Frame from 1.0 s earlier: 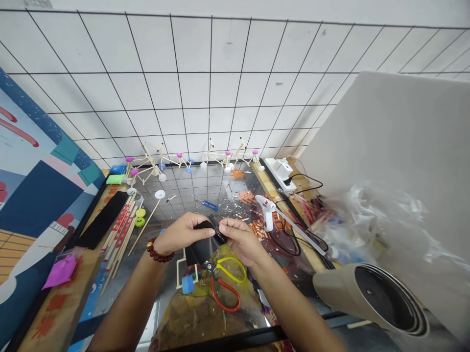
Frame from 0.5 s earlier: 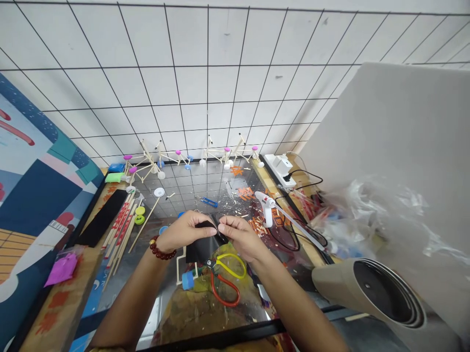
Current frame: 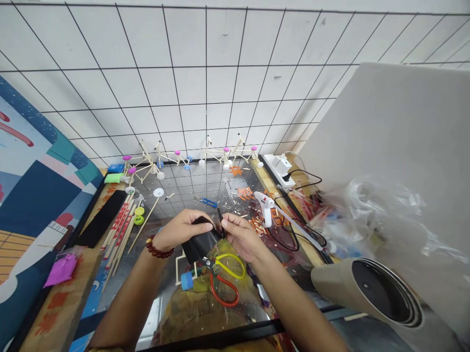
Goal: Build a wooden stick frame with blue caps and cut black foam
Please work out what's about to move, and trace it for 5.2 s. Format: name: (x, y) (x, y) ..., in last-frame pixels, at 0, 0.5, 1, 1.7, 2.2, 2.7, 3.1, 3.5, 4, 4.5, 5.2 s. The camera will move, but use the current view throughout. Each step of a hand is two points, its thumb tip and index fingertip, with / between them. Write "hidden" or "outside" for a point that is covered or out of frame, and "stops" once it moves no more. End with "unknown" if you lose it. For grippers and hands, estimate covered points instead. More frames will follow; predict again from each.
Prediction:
black foam sheet: (201, 242) (176, 253) (176, 253) (176, 253) (179, 245) (182, 246) (125, 252) (154, 253) stops
small black foam strip: (220, 215) (219, 218) (206, 212) (165, 199) hidden hidden hidden (196, 223) (198, 236) (209, 245) (208, 243)
scissors with red and yellow handles: (217, 271) (217, 271) (218, 273) (241, 261) (247, 241) (221, 263) (230, 262) (227, 249) (220, 251) (219, 253) (225, 250)
left hand: (213, 226)/(215, 228) (204, 208)/(204, 204) (205, 202)/(207, 205) (163, 189)/(167, 186) (183, 221)/(182, 224) (185, 226)/(185, 231) (130, 225)/(127, 229) (199, 225)/(199, 221) (195, 227)/(193, 232) (205, 240)/(206, 241) (206, 237)/(206, 241)
right hand: (222, 222)/(222, 225) (218, 219)/(218, 224) (225, 275)/(226, 262) (239, 272)/(241, 265) (232, 241)/(240, 245) (213, 272)/(211, 261) (217, 269)/(218, 261) (218, 254)/(224, 249) (216, 257)/(224, 251) (216, 260)/(223, 256) (217, 253)/(225, 259)

